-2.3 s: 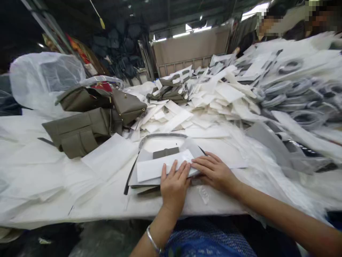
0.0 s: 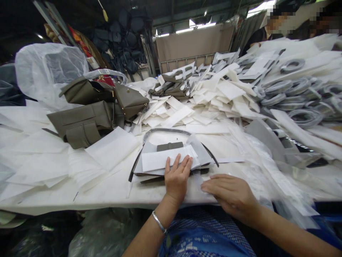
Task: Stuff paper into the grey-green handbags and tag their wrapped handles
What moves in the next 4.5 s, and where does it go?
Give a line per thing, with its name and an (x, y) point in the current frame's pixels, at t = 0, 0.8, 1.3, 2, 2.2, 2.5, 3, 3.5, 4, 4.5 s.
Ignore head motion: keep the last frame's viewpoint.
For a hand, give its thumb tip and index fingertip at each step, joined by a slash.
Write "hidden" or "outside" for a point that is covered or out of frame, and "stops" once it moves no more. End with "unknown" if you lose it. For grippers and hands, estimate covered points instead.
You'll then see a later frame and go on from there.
translucent wrapping strip: (205, 184) (194, 163) (194, 163) (194, 160) (195, 161) (195, 160) (195, 161) (194, 161) (193, 160) (195, 164)
small piece of clear tape: hidden hidden hidden hidden hidden hidden (307, 139) (319, 168) (272, 166) (188, 153)
right hand: (213, 190)/(202, 192) (191, 157)/(190, 157) (192, 156)/(184, 148) (211, 145)/(206, 141) (280, 138)/(279, 132) unknown

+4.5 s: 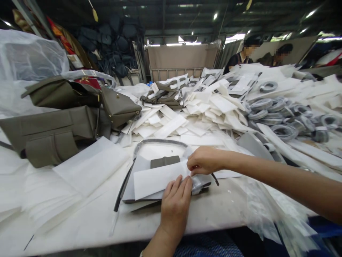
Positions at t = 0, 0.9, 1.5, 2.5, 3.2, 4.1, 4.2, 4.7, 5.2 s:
grey-green handbag with white padding: (163, 179) (162, 179) (163, 179) (167, 174) (178, 167) (173, 160) (173, 161) (171, 156) (166, 152)
translucent wrapping strip: (195, 183) (194, 181) (194, 181) (193, 171) (199, 159) (187, 147) (188, 147) (185, 142) (178, 133)
translucent wrapping strip: hidden hidden hidden hidden hidden hidden (254, 167) (232, 216) (212, 213)
left hand: (187, 190)/(191, 180) (189, 191)/(193, 184) (190, 192)/(193, 184) (177, 195)/(186, 181) (168, 194)/(172, 178) (161, 189)/(161, 175) (161, 189)/(160, 175) (159, 185)/(155, 170) (154, 179)/(141, 164)
right hand: (194, 173)/(196, 173) (186, 172)/(183, 162) (183, 166)/(175, 154) (203, 182)/(193, 173) (200, 193)/(200, 183) (255, 164)/(250, 160) (254, 161)/(250, 162) (215, 196)/(210, 192) (180, 200)/(172, 176)

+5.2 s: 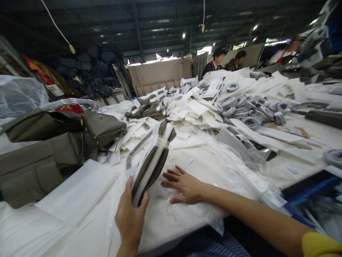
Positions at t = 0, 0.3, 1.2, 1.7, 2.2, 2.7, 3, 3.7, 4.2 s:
grey-green handbag with white padding: (151, 161) (145, 157) (158, 157) (154, 159) (154, 158) (166, 170) (167, 177) (166, 190) (167, 190)
translucent wrapping strip: (161, 141) (154, 139) (168, 140) (166, 143) (166, 141) (184, 161) (189, 167) (192, 173) (193, 178)
translucent wrapping strip: (200, 208) (190, 204) (180, 226) (149, 225) (147, 229) (158, 230) (162, 246) (143, 165) (139, 167)
left hand: (143, 189)/(128, 177) (136, 190)/(121, 178) (145, 187)/(137, 172) (139, 191)/(132, 174) (139, 186)/(131, 168) (143, 201)/(147, 186) (150, 210)/(157, 199) (157, 222)/(164, 207) (153, 221)/(163, 204)
right hand: (171, 204)/(162, 183) (179, 187)/(174, 172) (166, 203)/(161, 190) (153, 201)/(146, 191) (156, 225)/(153, 221) (164, 226)/(155, 222) (163, 201)/(155, 200) (138, 158)/(140, 158) (136, 156)/(138, 159)

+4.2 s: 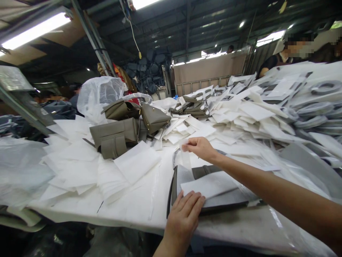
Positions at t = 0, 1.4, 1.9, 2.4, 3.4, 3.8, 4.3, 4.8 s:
grey-green handbag with white padding: (209, 187) (208, 187) (207, 189) (205, 188) (212, 185) (214, 185) (218, 184) (218, 178)
translucent wrapping strip: (185, 157) (186, 162) (188, 178) (190, 193) (197, 205) (197, 211) (200, 222) (204, 219)
left hand: (193, 209)/(204, 198) (197, 214)/(196, 199) (199, 215)/(196, 199) (200, 217)/(192, 198) (193, 211)/(200, 199) (196, 212)/(198, 197) (195, 213)/(200, 198) (193, 207)/(201, 193)
right hand: (183, 147)/(183, 150) (188, 154)/(186, 155) unknown

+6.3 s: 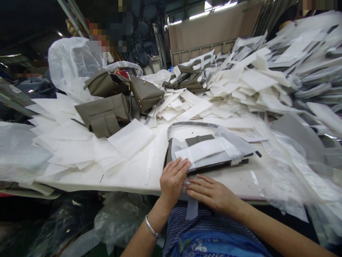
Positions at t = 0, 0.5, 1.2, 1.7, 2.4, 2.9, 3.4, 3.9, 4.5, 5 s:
translucent wrapping strip: (191, 193) (198, 206) (190, 165) (191, 163) (190, 163) (191, 163) (192, 163) (190, 162) (190, 165) (189, 165)
small piece of clear tape: hidden hidden hidden hidden (338, 138) outside outside (235, 166) (184, 156) (183, 155)
right hand: (198, 199)/(189, 194) (206, 213)/(195, 212) (186, 156)/(188, 154) (197, 144)/(191, 138) (338, 132)/(334, 142) outside outside (242, 170)/(236, 172) (188, 157)/(186, 155) (185, 153)/(184, 146)

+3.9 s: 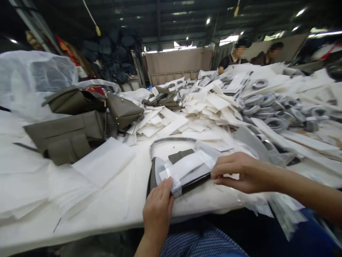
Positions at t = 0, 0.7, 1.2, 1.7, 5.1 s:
grey-green handbag with white padding: (184, 168) (190, 170) (189, 168) (188, 169) (171, 165)
small piece of clear tape: (212, 178) (167, 174) (166, 173) (166, 172) hidden
right hand: (218, 180)/(214, 183) (171, 174)/(169, 172) (167, 170)/(166, 162) (162, 160)/(164, 158) unknown

